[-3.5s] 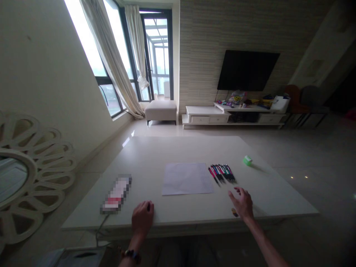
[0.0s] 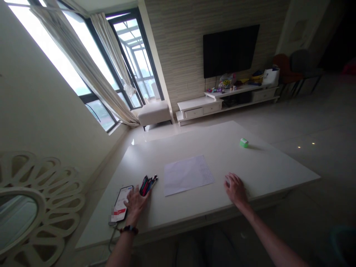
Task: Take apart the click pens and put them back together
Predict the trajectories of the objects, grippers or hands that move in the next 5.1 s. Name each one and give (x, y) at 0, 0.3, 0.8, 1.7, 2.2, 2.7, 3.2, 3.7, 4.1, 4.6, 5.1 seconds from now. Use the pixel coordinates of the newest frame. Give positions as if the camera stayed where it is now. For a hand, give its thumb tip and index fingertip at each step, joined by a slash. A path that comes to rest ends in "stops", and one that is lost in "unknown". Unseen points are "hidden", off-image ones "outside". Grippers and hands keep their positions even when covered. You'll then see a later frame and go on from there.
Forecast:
bunch of click pens: (147, 185) (146, 186) (142, 192) stops
left hand: (149, 190)/(138, 185) (148, 189)/(141, 184) (152, 185)/(151, 186) (183, 198)/(183, 194) (182, 197)/(182, 195) (185, 199)/(186, 194) (184, 200)/(187, 202) (184, 199)/(186, 199) stops
right hand: (226, 182)/(225, 177) (227, 182)/(226, 177) (227, 183)/(226, 179) (193, 187)/(195, 195) (190, 187)/(191, 199) (189, 187)/(190, 196) (191, 188)/(194, 198) (189, 193)/(192, 194) (190, 193)/(191, 194) (189, 193)/(192, 191) (191, 193)/(192, 187)

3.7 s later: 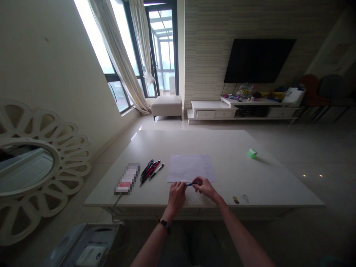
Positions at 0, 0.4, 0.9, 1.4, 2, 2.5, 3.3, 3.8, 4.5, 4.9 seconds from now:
blue click pen barrel: (187, 185) (187, 185) (186, 185) (187, 184) (185, 185) (183, 184) (179, 184) stops
black pen grip section: (195, 183) (195, 184) (194, 184) (195, 181) (193, 179) (192, 177) (197, 176) (199, 173) (201, 185) (201, 184)
thin pen ink refill: hidden hidden hidden hidden (188, 182) (186, 180) (182, 178) stops
left hand: (186, 187)/(188, 188) (186, 187)/(187, 188) (185, 187)/(187, 188) (185, 187)/(187, 187) (184, 186)/(187, 186) (183, 186)/(185, 182) (181, 184)/(181, 182) stops
right hand: (192, 183)/(193, 185) (192, 183)/(193, 184) (192, 182)/(194, 182) (193, 183)/(195, 179) (194, 179)/(193, 178) (190, 177)/(190, 177) (198, 169)/(198, 174) (196, 167)/(197, 172) (184, 177)/(183, 178) (189, 171)/(188, 172)

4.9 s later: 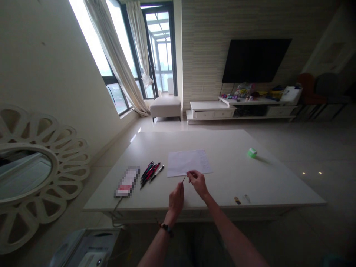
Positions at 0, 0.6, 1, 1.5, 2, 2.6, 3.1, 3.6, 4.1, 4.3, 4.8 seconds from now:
blue click pen barrel: (181, 185) (183, 185) (184, 186) (183, 187) (181, 186) (194, 185) (196, 183) (195, 183) (184, 180) (183, 181) (187, 182)
thin pen ink refill: (184, 179) (185, 180) (185, 182) (206, 172) (205, 181) (204, 183) (204, 183) (204, 183) (204, 183) (204, 183) (207, 182)
left hand: (182, 186)/(184, 186) (183, 186)/(185, 188) (184, 188)/(186, 188) (185, 187)/(185, 186) (184, 184)/(184, 183) (192, 177)/(192, 179) (159, 185)/(158, 188) (192, 180)/(189, 184) (187, 182)/(186, 183) (185, 182)/(185, 182) (188, 183)/(188, 184)
right hand: (190, 173)/(189, 174) (200, 180)/(198, 181) (187, 182)/(185, 181) (203, 172)/(202, 173) (207, 180)/(206, 179) (213, 179)/(210, 178) (241, 178)/(240, 181) (238, 178)/(237, 182) (224, 179)/(223, 181) (207, 181)/(208, 182) (206, 182)/(207, 182)

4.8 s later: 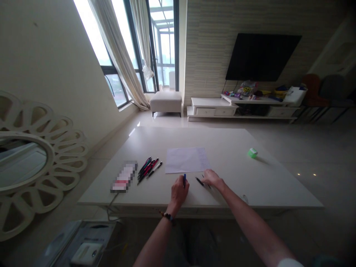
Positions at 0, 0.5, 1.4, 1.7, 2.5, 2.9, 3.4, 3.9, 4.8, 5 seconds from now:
black pen grip section: (200, 182) (200, 182) (201, 178) (206, 173) (203, 173) (202, 173) (196, 172) stops
thin pen ink refill: (205, 180) (194, 166) (183, 174) (183, 174) (187, 175) stops
right hand: (204, 180)/(205, 181) (195, 165)/(195, 166) (203, 180)/(202, 179) (206, 173)/(205, 172) (199, 177)/(200, 176) (198, 172)/(198, 176) (193, 170)/(193, 172) (191, 170)/(192, 174) stops

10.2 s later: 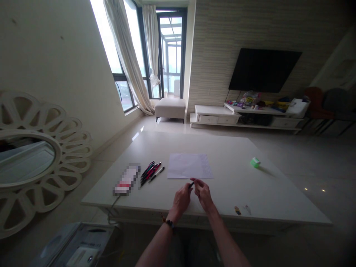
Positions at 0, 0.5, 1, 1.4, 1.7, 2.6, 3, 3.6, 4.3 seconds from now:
blue click pen barrel: (190, 187) (190, 187) (190, 188) (185, 194) (199, 196) (219, 159) (217, 161) (215, 164) (213, 165)
black pen grip section: (193, 184) (193, 183) (193, 185) (179, 178) (191, 184) (212, 166) (211, 167) (207, 165) (206, 168)
left hand: (191, 189)/(192, 188) (191, 189)/(192, 187) (190, 189)/(192, 188) (183, 180)/(189, 183) (194, 182)/(205, 186) (185, 183)/(187, 174) unknown
right hand: (194, 181)/(192, 180) (194, 181)/(192, 180) (192, 180)/(192, 183) (192, 199)/(192, 187) (199, 197)/(197, 191) (223, 154)/(218, 160) (217, 154)/(212, 157) (206, 160)/(204, 163) (206, 167)/(205, 170)

